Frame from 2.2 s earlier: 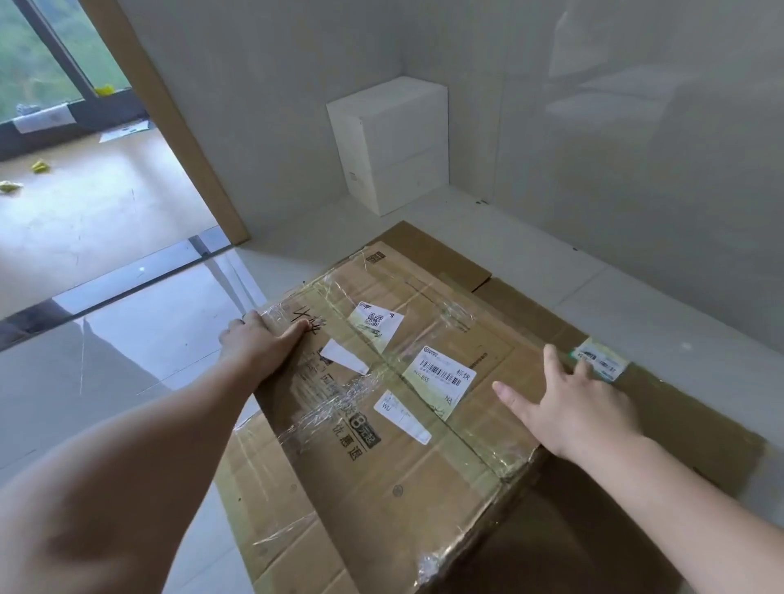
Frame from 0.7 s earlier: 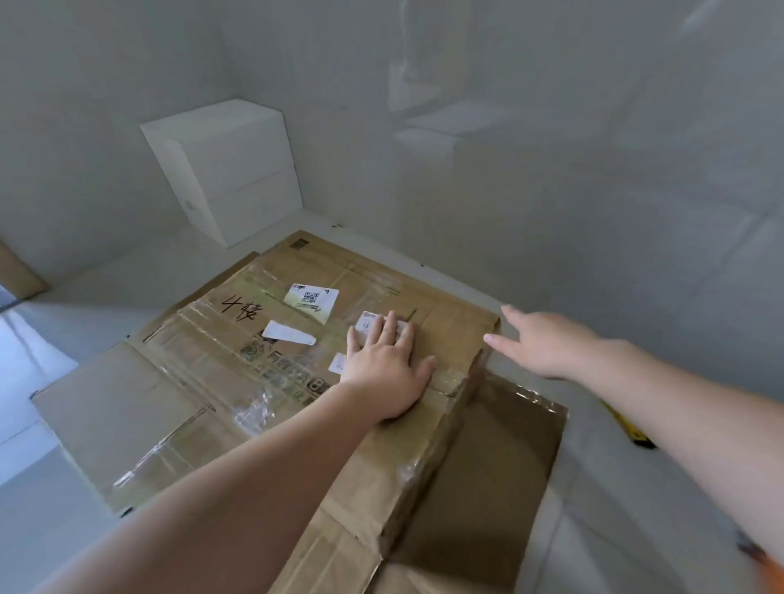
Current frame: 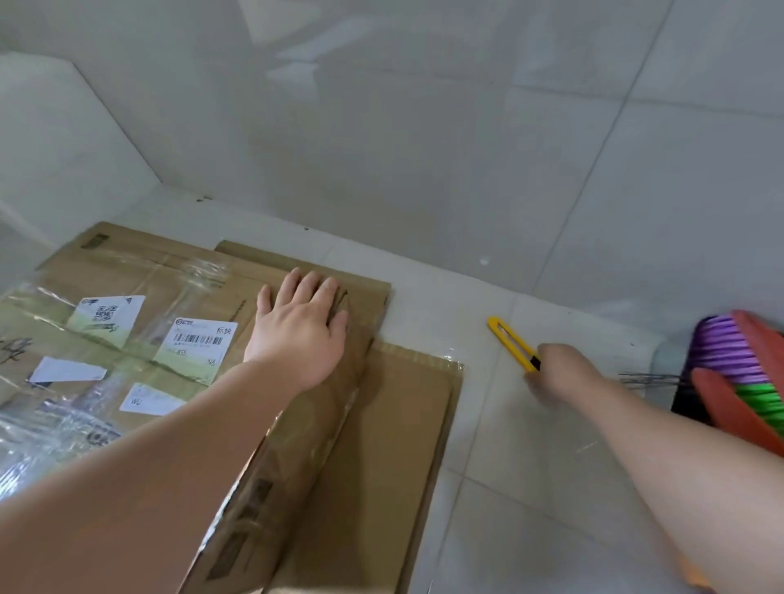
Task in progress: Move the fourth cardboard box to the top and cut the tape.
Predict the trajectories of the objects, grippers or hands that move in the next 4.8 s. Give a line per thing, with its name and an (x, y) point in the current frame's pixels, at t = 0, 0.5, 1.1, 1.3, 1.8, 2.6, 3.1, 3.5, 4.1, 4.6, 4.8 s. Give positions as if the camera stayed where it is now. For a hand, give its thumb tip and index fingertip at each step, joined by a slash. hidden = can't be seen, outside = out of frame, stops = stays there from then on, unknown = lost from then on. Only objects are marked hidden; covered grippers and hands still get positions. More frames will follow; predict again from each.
taped brown cardboard box with white labels: (153, 374) (153, 374) (153, 374) (153, 374) (153, 374) (153, 374) (153, 374) (153, 374) (161, 365) (184, 346) (192, 345)
yellow utility knife: (519, 350) (509, 347) (355, 303) (354, 317) (367, 392) (304, 455) (280, 526) (267, 539) outside (212, 457) (180, 499)
left hand: (339, 304)/(333, 274) (340, 305)/(333, 270) (168, 395)/(177, 357) (141, 428)/(169, 372) (104, 479)/(152, 428) (95, 471)/(150, 413) (108, 462)/(154, 407) (115, 456)/(161, 402) (121, 423)/(149, 380) outside outside
right hand: (535, 375)/(543, 376) (521, 376)/(527, 366) (375, 307)/(374, 332) (374, 310)/(374, 342) (369, 371)/(358, 353) (307, 426)/(294, 435) (281, 498)/(268, 501) (264, 516)/(259, 528) outside (218, 423)/(239, 452) (194, 464)/(210, 502)

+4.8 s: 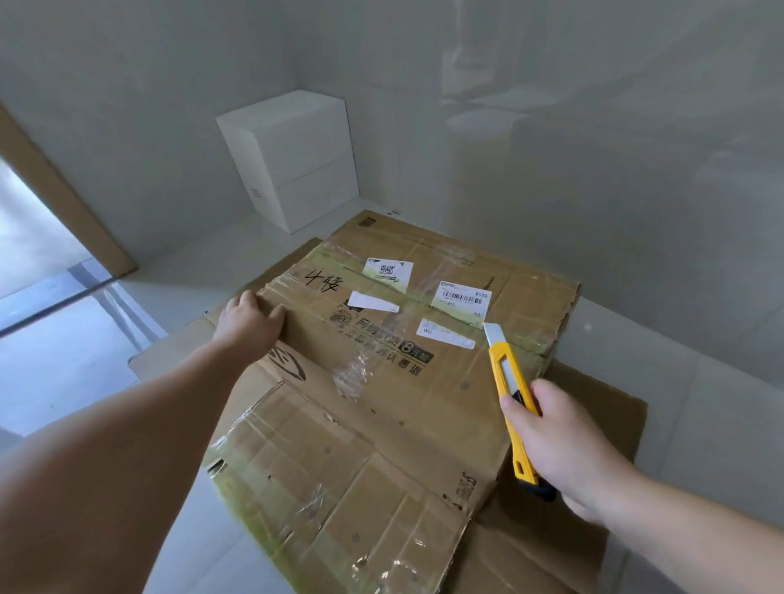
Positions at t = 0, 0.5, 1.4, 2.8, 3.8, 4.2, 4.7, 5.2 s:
taped brown cardboard box with white labels: (414, 318) (387, 316) (383, 323) (357, 314) (393, 299) (400, 296) stops
yellow utility knife: (514, 407) (516, 318) (468, 395) (482, 281) (540, 382) (559, 358) (548, 372) (531, 409)
left hand: (281, 304)/(258, 303) (259, 346)/(231, 384) (311, 268)/(288, 256) (329, 389)/(283, 369) (436, 385)/(427, 396) (460, 373)/(448, 384) (460, 373)/(448, 384) (459, 392)/(430, 398)
right hand: (502, 391)/(516, 422) (508, 312)/(521, 330) (453, 385)/(452, 412) (474, 273)/(480, 288) (533, 363)/(540, 344) (554, 341)/(560, 325) (540, 354)/(552, 331) (521, 390)/(514, 368)

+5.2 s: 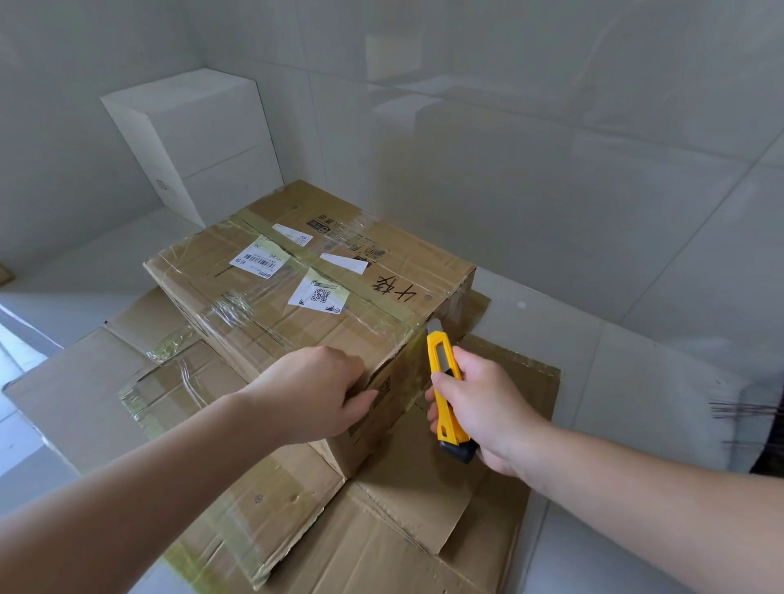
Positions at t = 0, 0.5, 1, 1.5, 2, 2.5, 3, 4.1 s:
taped brown cardboard box with white labels: (311, 287) (311, 289) (309, 290) (309, 290) (309, 291) (313, 289) (312, 289) (345, 323)
yellow utility knife: (446, 389) (436, 387) (432, 389) (408, 429) (432, 478) (464, 364) (447, 335) (422, 305)
left hand: (375, 382)/(344, 391) (355, 386)/(339, 400) (353, 387)/(335, 398) (358, 387)/(339, 401) (356, 346)/(328, 366) (382, 355)/(371, 371) (380, 354)/(369, 370) (319, 325)/(306, 344)
right hand: (435, 372)/(430, 351) (428, 371)/(428, 350) (421, 374)/(416, 364) (394, 409)/(387, 400) (414, 465)/(403, 460) (478, 385)/(457, 353) (451, 338)/(438, 303) (412, 319)/(425, 316)

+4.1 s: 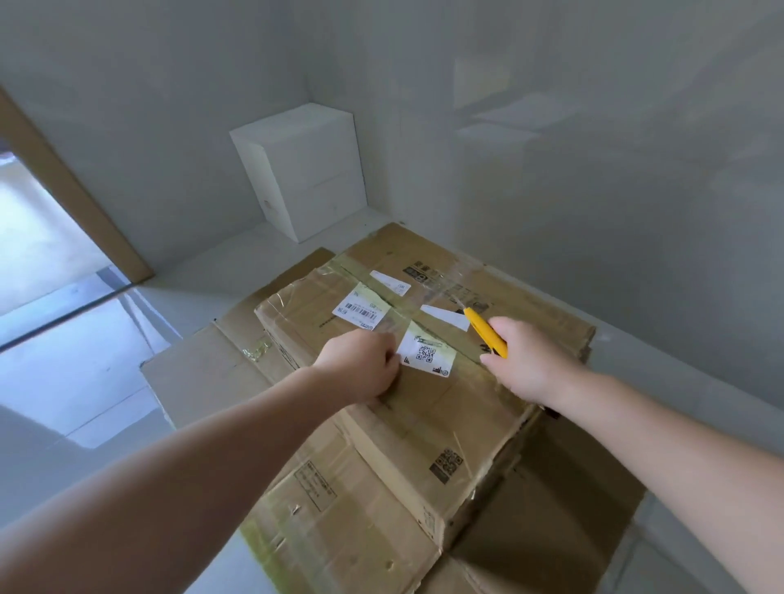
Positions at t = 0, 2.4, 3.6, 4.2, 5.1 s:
taped brown cardboard box with white labels: (416, 349) (429, 334) (442, 354) (420, 337) (345, 307)
yellow utility knife: (494, 340) (388, 279) (480, 320) (424, 384) (419, 269)
left hand: (393, 348)/(379, 364) (329, 280)/(321, 279) (438, 242)/(444, 242) (441, 243)/(431, 258) (251, 278)/(241, 299)
right hand: (483, 354)/(497, 352) (387, 285)/(390, 289) (471, 328)/(487, 322) (418, 450)/(430, 375) (404, 274)/(424, 276)

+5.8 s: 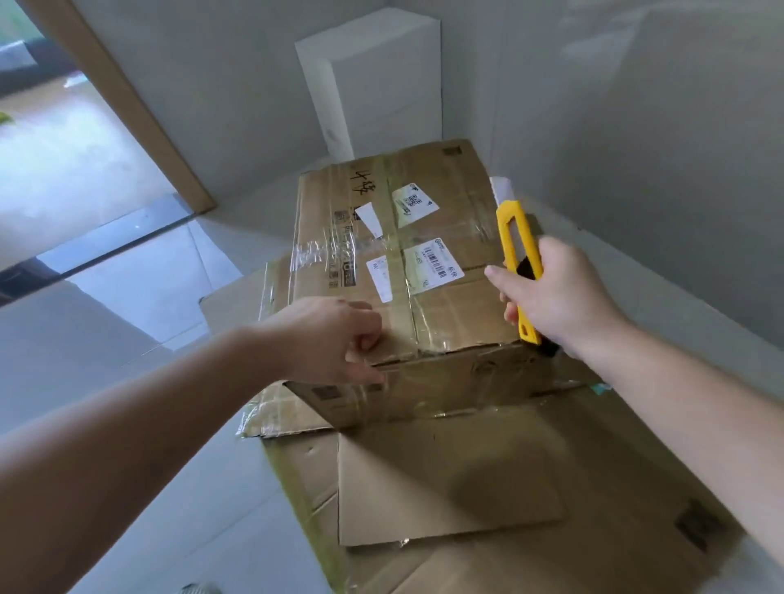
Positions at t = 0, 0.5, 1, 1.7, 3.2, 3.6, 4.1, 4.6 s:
taped brown cardboard box with white labels: (401, 269) (409, 273) (409, 274) (414, 275) (428, 275) (446, 305) (465, 344) (465, 341)
yellow utility knife: (523, 272) (484, 464) (467, 443) (438, 441) (456, 241) (458, 251) (424, 228) (415, 229)
left hand: (384, 372)/(366, 345) (381, 364)/(352, 353) (380, 357)/(359, 361) (392, 357)/(371, 363) (361, 170)/(356, 174) (366, 179)/(369, 182) (389, 207)/(383, 224) (389, 209)/(384, 225)
right hand: (489, 261)/(512, 276) (471, 425)/(469, 448) (456, 402)/(450, 429) (427, 400)/(423, 428) (451, 258)/(462, 264) (452, 265)/(466, 274) (428, 238)/(434, 247) (424, 244)/(424, 240)

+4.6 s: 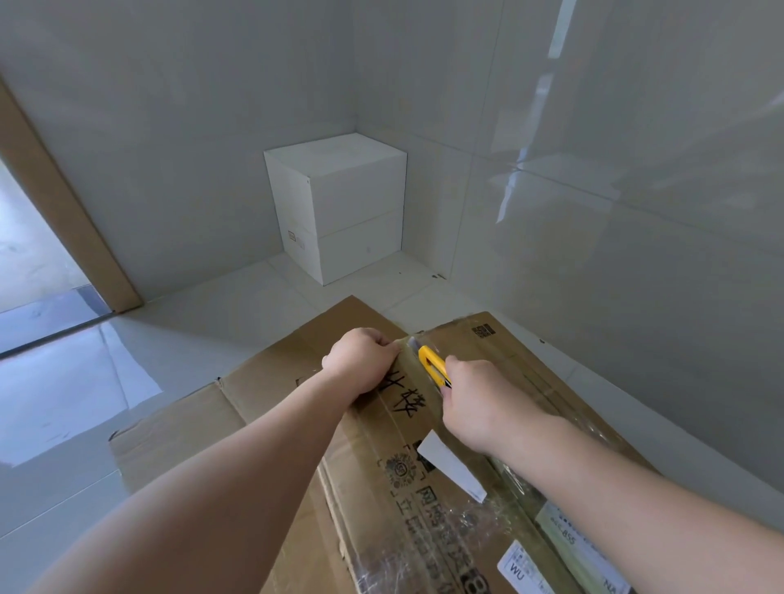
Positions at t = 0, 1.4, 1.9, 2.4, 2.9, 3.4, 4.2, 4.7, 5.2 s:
yellow utility knife: (437, 371) (463, 369) (452, 378) (450, 381) (461, 404) (495, 445) (512, 480) (581, 583) outside
left hand: (395, 340)/(392, 360) (398, 334)/(392, 341) (394, 333)/(392, 341) (396, 334)/(390, 337) (392, 335)/(387, 333) (396, 335)/(392, 338) (442, 411)/(461, 423) (438, 417)/(458, 423) (484, 496)/(508, 508)
right hand: (449, 389)/(448, 385) (467, 379)/(473, 392) (457, 392)/(458, 390) (471, 403)/(473, 407) (485, 428)/(483, 428) (519, 469)/(517, 467) (536, 510)/(545, 514) outside outside/(602, 580)

